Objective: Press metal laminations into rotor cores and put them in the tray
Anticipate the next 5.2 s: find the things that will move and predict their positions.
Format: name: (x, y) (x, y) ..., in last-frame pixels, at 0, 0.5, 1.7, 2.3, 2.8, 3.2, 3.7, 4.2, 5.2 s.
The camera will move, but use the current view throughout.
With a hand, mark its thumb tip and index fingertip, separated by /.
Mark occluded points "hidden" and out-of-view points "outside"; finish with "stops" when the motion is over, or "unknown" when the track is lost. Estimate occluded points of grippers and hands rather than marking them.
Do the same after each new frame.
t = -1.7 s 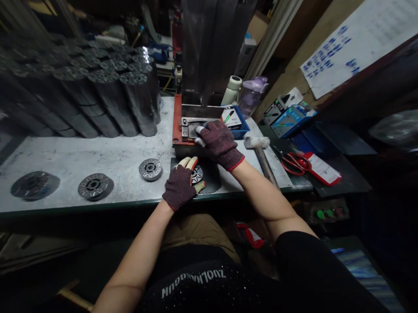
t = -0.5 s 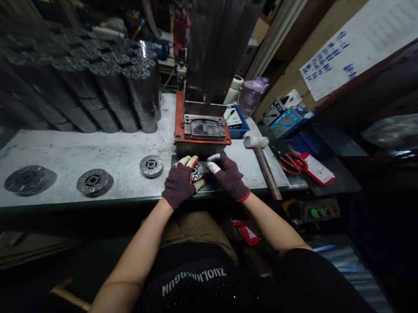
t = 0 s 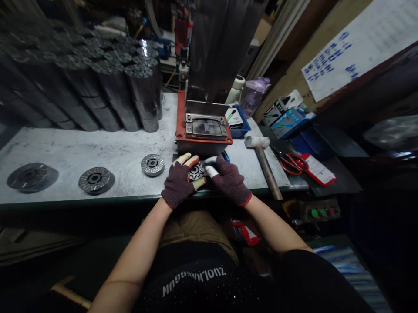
white-headed mallet: (264, 163) (264, 163) (264, 163) (264, 163) (264, 159) (274, 149) (243, 163) (259, 164) (264, 166)
left hand: (201, 179)/(199, 161) (199, 180)/(197, 156) (202, 179)/(194, 156) (202, 180)/(197, 158) (205, 177)/(197, 159) (208, 177)/(196, 153) (202, 179)/(195, 152) (204, 179)/(197, 156) (201, 181)/(198, 156)
right hand: (206, 168)/(201, 164) (196, 167)/(195, 163) (198, 166)/(199, 162) (197, 164)/(198, 163) (253, 154)/(261, 151) (258, 155)/(261, 146) (238, 171)/(236, 162) (255, 165)/(257, 159) (198, 168)/(198, 166)

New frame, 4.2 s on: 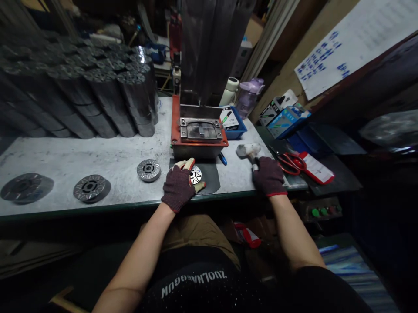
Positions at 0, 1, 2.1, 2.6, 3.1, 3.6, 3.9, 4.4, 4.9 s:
left hand: (201, 183)/(193, 160) (198, 184)/(194, 160) (198, 184)/(194, 162) (199, 184)/(195, 161) (200, 183)/(193, 160) (200, 182)/(201, 166) (199, 183)/(194, 161) stops
right hand: (252, 167)/(254, 160) (195, 172)/(195, 169) (195, 177)/(196, 175) (198, 177)/(196, 173) (195, 172)/(194, 169) (195, 138)/(197, 130) (200, 170)/(197, 164) (199, 177)/(196, 173) (197, 138)/(198, 132)

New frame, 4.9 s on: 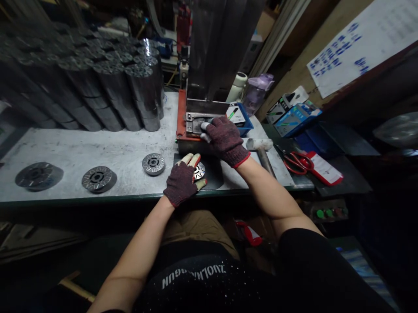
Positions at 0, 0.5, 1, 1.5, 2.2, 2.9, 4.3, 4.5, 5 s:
right hand: (203, 134)/(203, 128) (204, 148)/(203, 144) (200, 168)/(198, 160) (202, 138)/(202, 133) (202, 143)/(204, 130) (200, 172)/(197, 166) (202, 147)/(203, 136) (197, 137)/(200, 120) (203, 138)/(202, 135)

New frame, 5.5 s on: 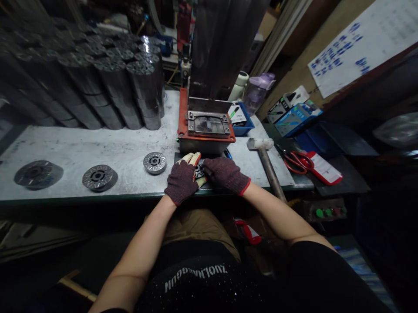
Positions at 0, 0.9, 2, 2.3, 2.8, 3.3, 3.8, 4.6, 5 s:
right hand: (204, 169)/(202, 165) (204, 148)/(203, 143) (205, 154)/(203, 148) (201, 166)/(199, 160) (204, 169)/(202, 163) (203, 144)/(206, 129) (206, 164)/(203, 158) (202, 131)/(203, 124) (205, 169)/(202, 165)

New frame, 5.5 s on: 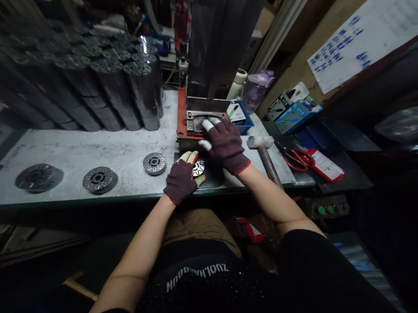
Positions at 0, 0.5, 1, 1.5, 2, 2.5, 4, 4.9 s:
left hand: (204, 176)/(198, 153) (203, 175)/(198, 154) (203, 175)/(199, 153) (204, 174)/(200, 154) (204, 174)/(195, 152) (204, 173)/(202, 155) (205, 173)/(196, 152) (182, 163)/(194, 156)
right hand: (201, 143)/(204, 127) (203, 160)/(201, 154) (201, 152)/(201, 145) (204, 143)/(205, 138) (200, 159)/(200, 151) (203, 134)/(203, 132) (206, 158)/(202, 151) (195, 174)/(205, 155)

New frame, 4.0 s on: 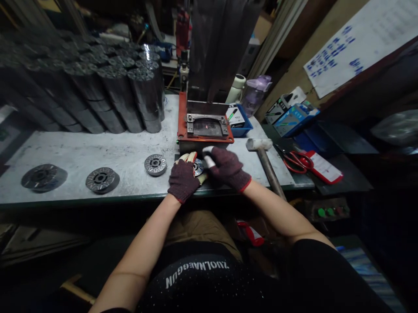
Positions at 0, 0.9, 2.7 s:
left hand: (204, 173)/(195, 154) (181, 164)/(192, 157) unknown
right hand: (205, 159)/(201, 153) (194, 175)/(203, 156) unknown

